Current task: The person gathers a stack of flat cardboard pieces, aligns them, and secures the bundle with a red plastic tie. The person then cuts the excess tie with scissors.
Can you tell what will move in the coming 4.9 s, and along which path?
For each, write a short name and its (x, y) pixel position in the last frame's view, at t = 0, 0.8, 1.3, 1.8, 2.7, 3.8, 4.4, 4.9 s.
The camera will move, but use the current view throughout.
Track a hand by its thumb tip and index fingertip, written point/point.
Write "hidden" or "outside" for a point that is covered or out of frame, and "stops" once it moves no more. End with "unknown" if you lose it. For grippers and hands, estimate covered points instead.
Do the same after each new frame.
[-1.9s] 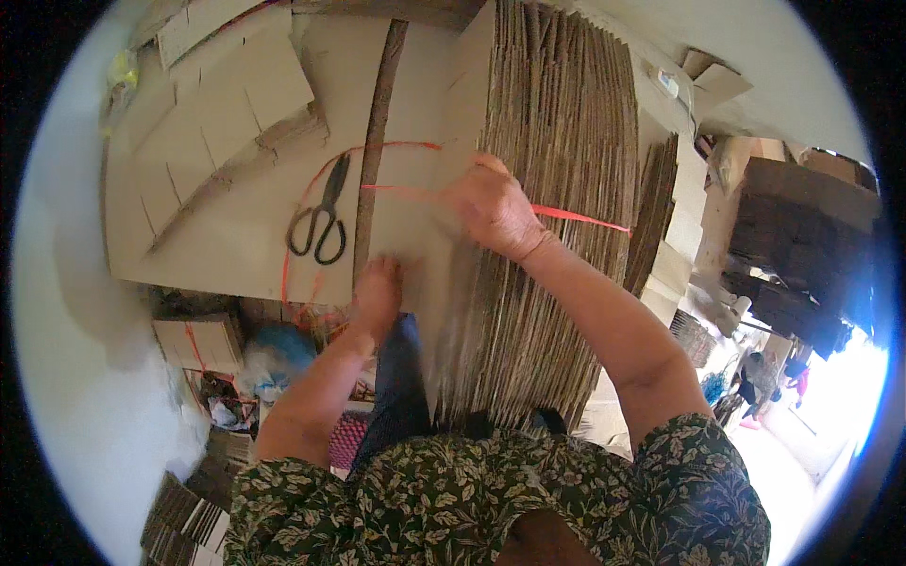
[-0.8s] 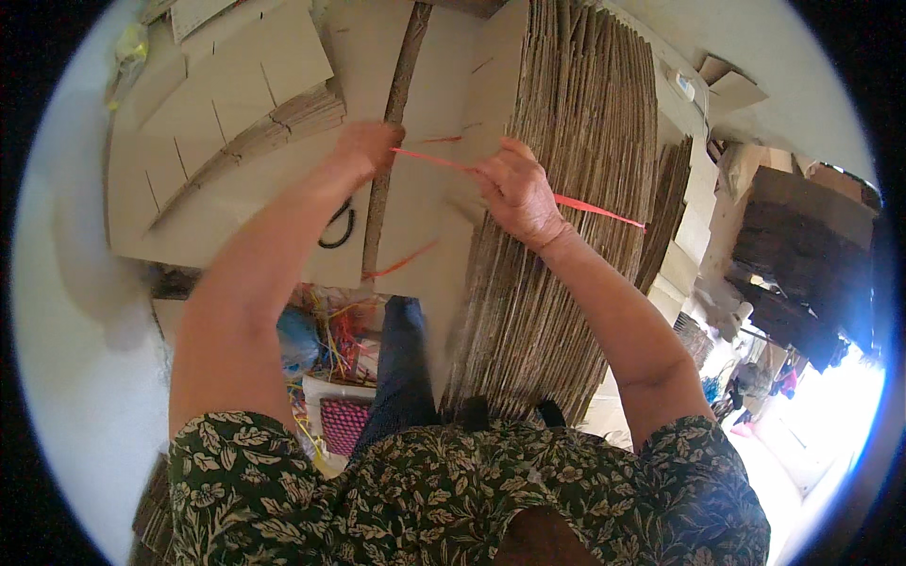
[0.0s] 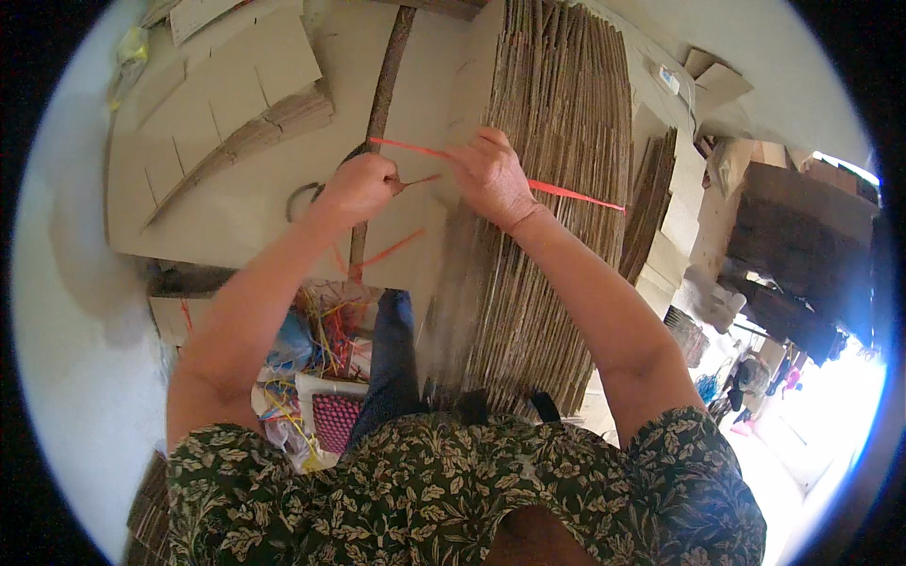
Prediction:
red plastic tie: (538, 185) (543, 187) (533, 186) (531, 184) (477, 175) (561, 194) (560, 192) (521, 187)
left hand: (394, 184)/(387, 185) (359, 159)/(355, 143) (434, 176)/(445, 166) (434, 177)/(448, 173) (430, 168)/(432, 170) (454, 148)/(454, 167) (426, 128)/(435, 138) (431, 124)/(437, 132)
right hand: (451, 162)/(447, 153) (445, 169)/(448, 172) (454, 179)/(446, 174) (450, 179)/(448, 172) (489, 172)/(490, 172) (511, 144)/(509, 175) (517, 172)/(521, 200) (539, 195)/(535, 217)

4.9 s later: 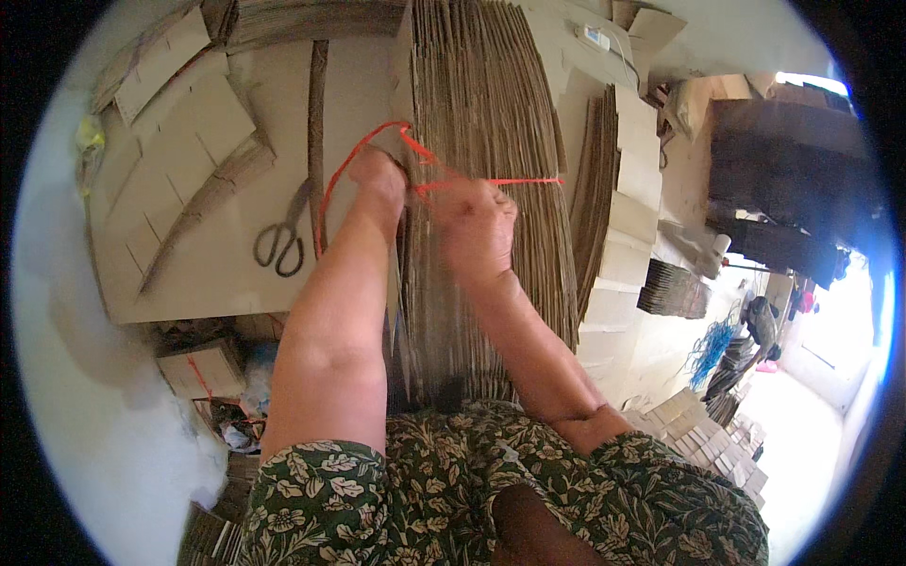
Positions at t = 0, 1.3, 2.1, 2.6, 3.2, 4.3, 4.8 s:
thick stack of flat cardboard pieces: (481, 190) (479, 195) (479, 195) (479, 195) (479, 195) (486, 211) (543, 241)
red plastic tie: (453, 184) (478, 183) (481, 182) (476, 182) (474, 183) (457, 174) (457, 174)
red plastic tie: (359, 262) (359, 262) (359, 262) (359, 262) (359, 262) hidden (523, 225)
left hand: (364, 145)/(374, 150) (380, 153)/(387, 175) (403, 184)/(400, 177) (404, 190)/(406, 182) (405, 183)/(407, 191) (402, 248)/(370, 237) (560, 309)/(557, 297)
right hand: (457, 189)/(457, 211) (410, 190)/(410, 187) (417, 189)/(418, 165) (423, 190)/(417, 183) (420, 199)/(417, 195) (534, 291)/(536, 288) (532, 272)/(527, 279)

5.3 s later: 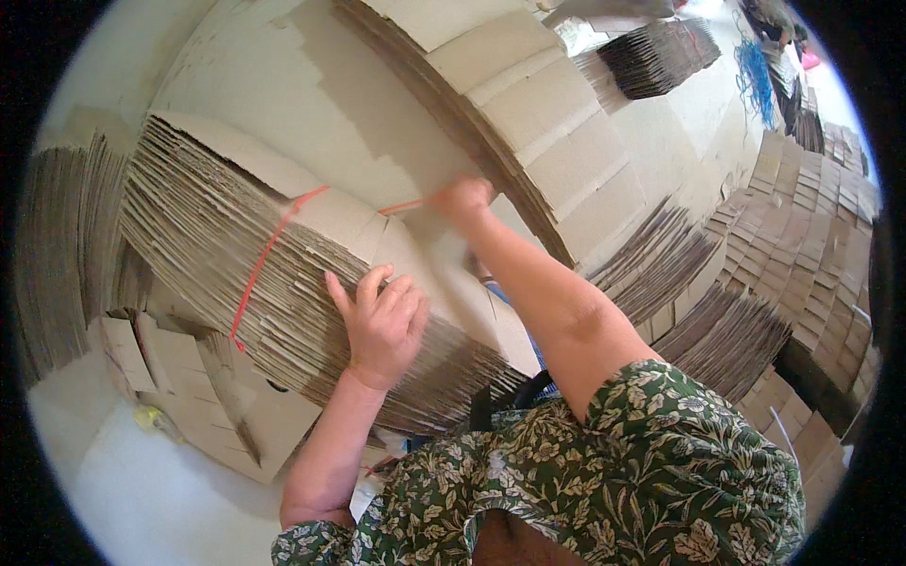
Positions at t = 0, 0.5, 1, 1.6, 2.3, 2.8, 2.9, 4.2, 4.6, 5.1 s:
thick stack of flat cardboard pieces: (304, 276) (297, 280) (291, 296) (297, 288) (251, 347) (262, 334) (257, 341) (269, 338) (272, 341) (298, 351)
red plastic tie: (405, 207) (430, 174) (333, 276) (261, 399) (200, 505) (239, 458) (235, 462) (259, 435) (247, 475) (264, 491)
left hand: (423, 300)/(417, 299) (426, 289)/(420, 286) (417, 277)/(413, 267) (416, 273)/(409, 257) (328, 371)/(307, 365) (312, 356)/(312, 341) (307, 350)/(297, 341) (306, 360)/(317, 360) (280, 389)/(290, 387) (240, 368)/(249, 362)
right hand: (445, 200)/(453, 201) (434, 189)/(424, 219) (421, 231)/(418, 253) (382, 275)/(381, 276) (276, 379)/(271, 377) (302, 366)/(294, 371) (299, 372)/(291, 377) (286, 364)/(282, 363) (282, 359)/(277, 359) (279, 350)/(275, 350)

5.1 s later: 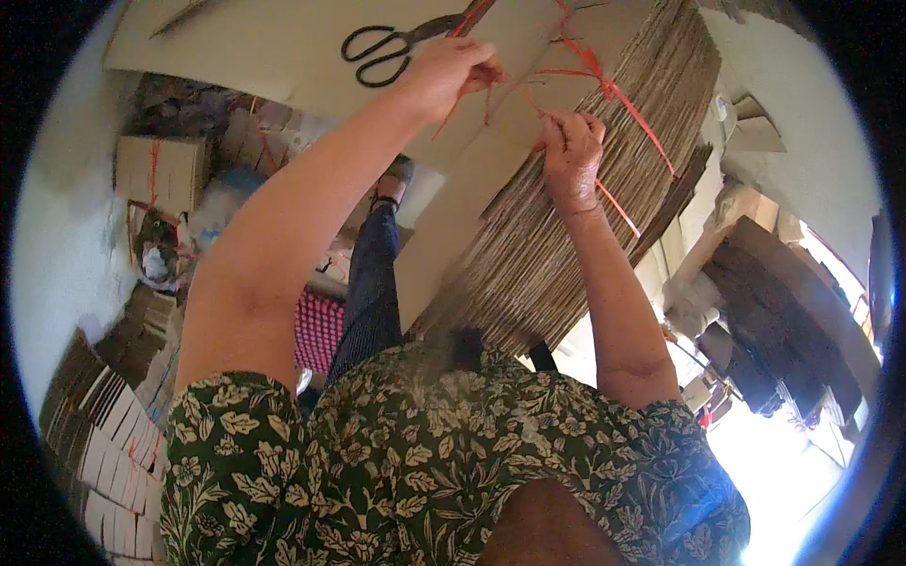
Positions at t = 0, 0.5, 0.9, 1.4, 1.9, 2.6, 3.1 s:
thick stack of flat cardboard pieces: (587, 177) (599, 156) (589, 164) (581, 167) (582, 166) (594, 165) (601, 166)
left hand: (493, 42)/(498, 59) (435, 76)/(440, 99) (414, 79)/(423, 103) (399, 71)/(410, 89) (387, 76)/(395, 92) (401, 146)/(401, 169) (423, 147)/(429, 173)
right hand: (542, 123)/(542, 118) (536, 137)/(539, 132) (532, 137)/(537, 131) (544, 128)/(545, 128) (540, 130)/(544, 128) (539, 131)/(542, 124) (530, 138)/(533, 127)

